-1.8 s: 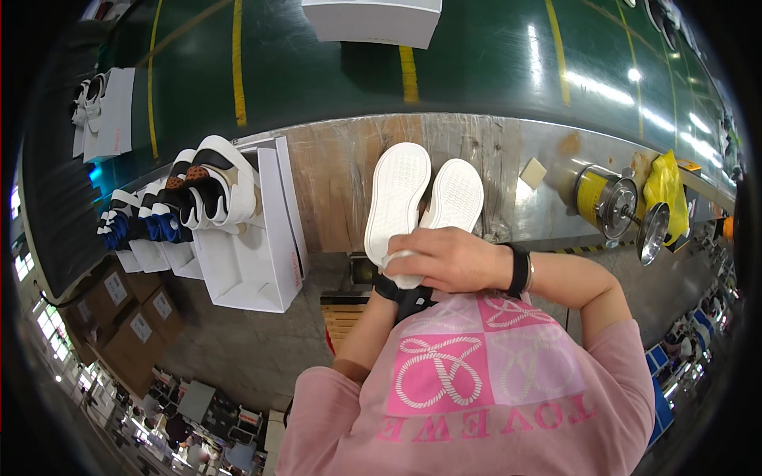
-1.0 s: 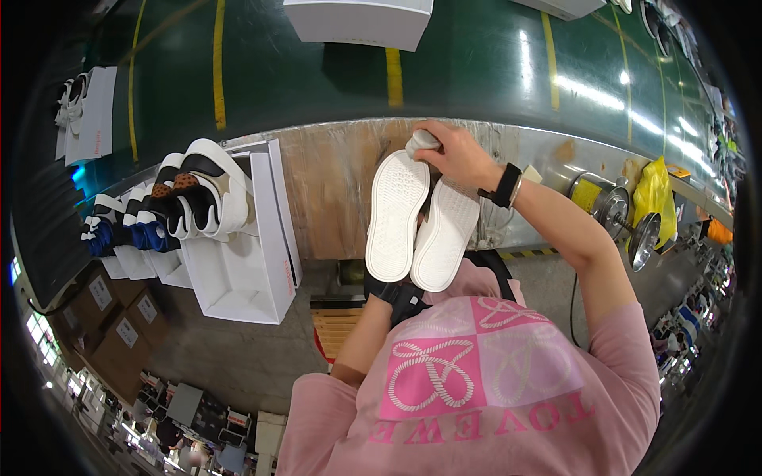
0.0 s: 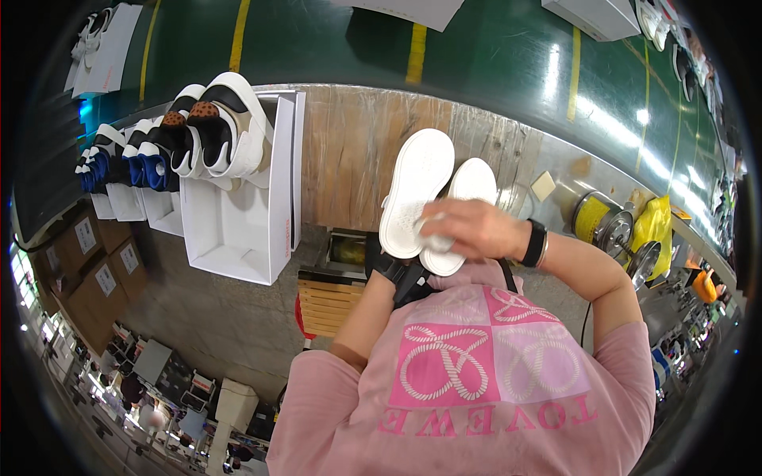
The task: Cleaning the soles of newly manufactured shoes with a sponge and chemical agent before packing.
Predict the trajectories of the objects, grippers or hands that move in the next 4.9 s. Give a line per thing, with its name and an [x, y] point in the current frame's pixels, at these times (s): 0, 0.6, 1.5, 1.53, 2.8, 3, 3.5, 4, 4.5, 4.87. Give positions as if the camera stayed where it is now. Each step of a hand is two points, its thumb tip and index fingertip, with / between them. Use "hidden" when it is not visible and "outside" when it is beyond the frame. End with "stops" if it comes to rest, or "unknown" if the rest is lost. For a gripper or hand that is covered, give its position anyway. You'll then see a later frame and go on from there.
white cleaning sponge wad: [433, 233] [457, 161] [452, 142] [451, 149] [463, 248] [464, 264] [478, 226] [483, 163] [473, 146] [485, 138]
pair of white and beige sneakers: [437, 200] [433, 203] [432, 206] [432, 207] [426, 192] [423, 202] [409, 205] [405, 207] [406, 207] [395, 204]
left hand: [424, 218]/[424, 197] [415, 205]/[420, 185] [420, 213]/[417, 193] [421, 212]/[419, 192] [398, 209]/[405, 192] [387, 207]/[402, 190] [393, 221]/[404, 204] [397, 221]/[409, 204] [399, 211]/[409, 194] [396, 216]/[404, 194]
right hand: [443, 244]/[426, 231] [450, 186]/[446, 162] [441, 153]/[446, 129] [440, 161]/[445, 136] [447, 285]/[428, 269] [466, 274]/[461, 257] [469, 237]/[476, 216] [471, 173]/[481, 151] [466, 154]/[471, 132] [484, 137]/[477, 127]

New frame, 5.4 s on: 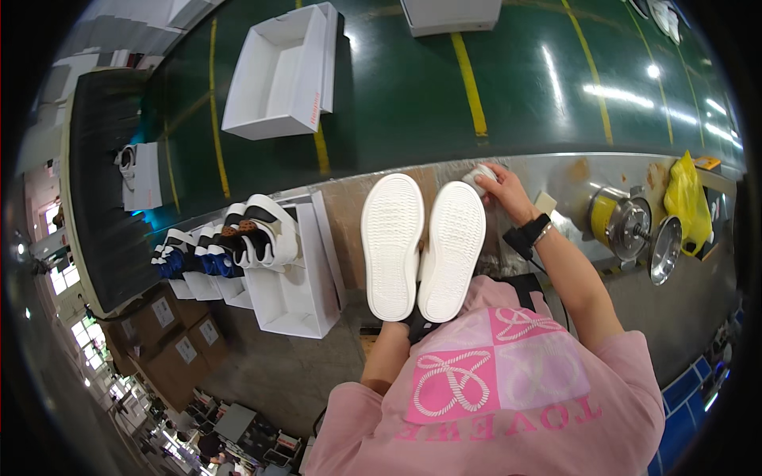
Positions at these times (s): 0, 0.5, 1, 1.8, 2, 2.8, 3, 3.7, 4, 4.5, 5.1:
white cleaning sponge wad: [480, 178] [479, 180] [478, 189] [474, 197] [468, 193] [596, 215] [668, 245] [655, 235] [656, 232] [606, 217] [438, 231]
pair of white and beige sneakers: [423, 249] [316, 121] [240, 68] [225, 84] stops
pair of white and beige sneakers: hidden outside outside outside outside [405, 195] [415, 196] [420, 191] [411, 185] [413, 207] [426, 229]
left hand: [406, 262]/[412, 241] [273, 159]/[293, 122] [230, 71]/[229, 71] outside outside [389, 209]/[393, 208] [399, 223]/[388, 215] [407, 221]/[392, 220] [389, 204]/[383, 198] [395, 231]/[408, 218] [415, 230]/[421, 215]
right hand: [477, 176]/[474, 170] [477, 175]/[473, 170] [477, 185]/[475, 178] [471, 193]/[471, 187] [465, 190]/[465, 185] [584, 222]/[609, 206] [654, 240]/[677, 237] [647, 236]/[664, 233] [650, 235]/[666, 232] [602, 224]/[624, 209] [435, 246]/[432, 221]

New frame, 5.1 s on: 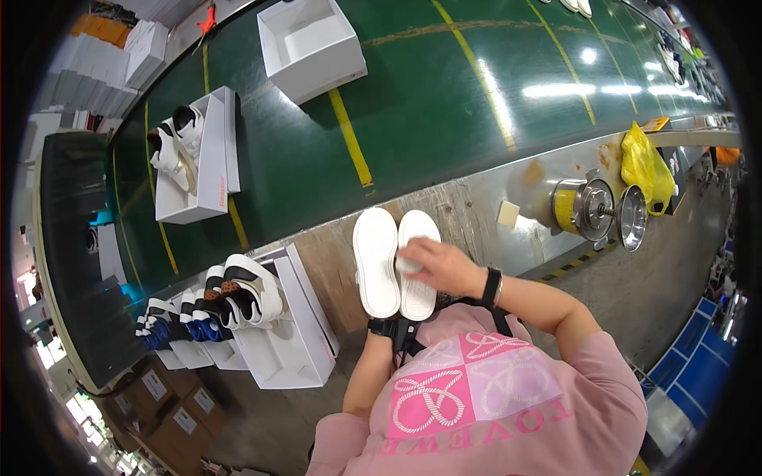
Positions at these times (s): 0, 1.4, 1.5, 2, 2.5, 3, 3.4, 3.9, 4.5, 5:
white cleaning sponge wad: [408, 262] [447, 231] [449, 261] [418, 257] [432, 243] [419, 248] [407, 202] [375, 289] [417, 324] [389, 198]
pair of white and beige sneakers: [396, 263] [398, 266] [402, 264] [406, 257] [433, 259] [425, 261] hidden hidden hidden hidden
left hand: [386, 265]/[389, 250] [386, 271]/[389, 256] [386, 275]/[390, 260] [371, 283]/[378, 265] [406, 271]/[418, 248] [407, 267]/[409, 245] unknown
right hand: [409, 277]/[401, 253] [443, 242]/[448, 220] [447, 272]/[448, 248] [421, 265]/[412, 246] [433, 256]/[422, 239] [427, 263]/[413, 246] [408, 215]/[399, 195] [386, 298]/[363, 284] [437, 320]/[408, 321] [389, 214]/[378, 197]

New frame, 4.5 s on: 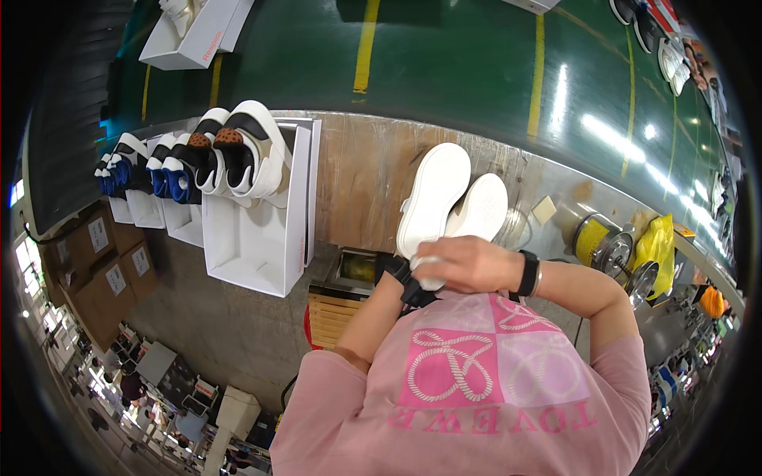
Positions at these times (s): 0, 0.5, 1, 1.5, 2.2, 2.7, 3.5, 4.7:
white cleaning sponge wad: [426, 273] [453, 129] [450, 134] [476, 187] [402, 228] [476, 236] [510, 173] [454, 284]
pair of white and beige sneakers: hidden hidden [449, 219] [446, 214] [459, 206] [450, 211] [435, 207] [447, 206]
right hand: [446, 277]/[422, 266] [444, 143]/[442, 121] [442, 148]/[444, 123] [469, 197]/[476, 173] [412, 234]/[397, 210] [472, 258]/[467, 236] [499, 183]/[511, 165] [465, 294]/[453, 278]

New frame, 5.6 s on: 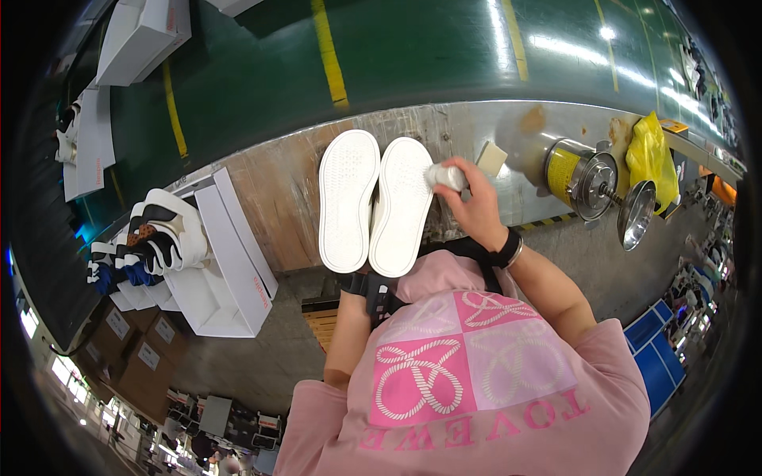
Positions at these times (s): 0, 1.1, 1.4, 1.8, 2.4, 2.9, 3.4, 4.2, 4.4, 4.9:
white cleaning sponge wad: [445, 177] [393, 130] [379, 143] [372, 142] [367, 145] [396, 92] [360, 152] [364, 162] [360, 159] [485, 131]
pair of white and beige sneakers: [374, 203] [379, 217] [391, 216] [392, 215] [389, 205] [263, 123] hidden [88, 40] stops
pair of white and beige sneakers: hidden hidden hidden hidden hidden outside outside outside hidden [281, 85]
left hand: [347, 220]/[362, 203] [361, 220]/[378, 206] [368, 217]/[385, 204] [368, 215]/[385, 202] [355, 205]/[372, 190] [222, 174]/[226, 158] unknown
right hand: [436, 192]/[443, 168] [389, 146]/[389, 118] [378, 165]/[369, 139] [372, 162]/[364, 134] [375, 164]/[360, 141] [385, 104]/[388, 79] [354, 162]/[358, 140] [357, 171]/[361, 151] [354, 167]/[359, 149] [474, 141]/[494, 118]

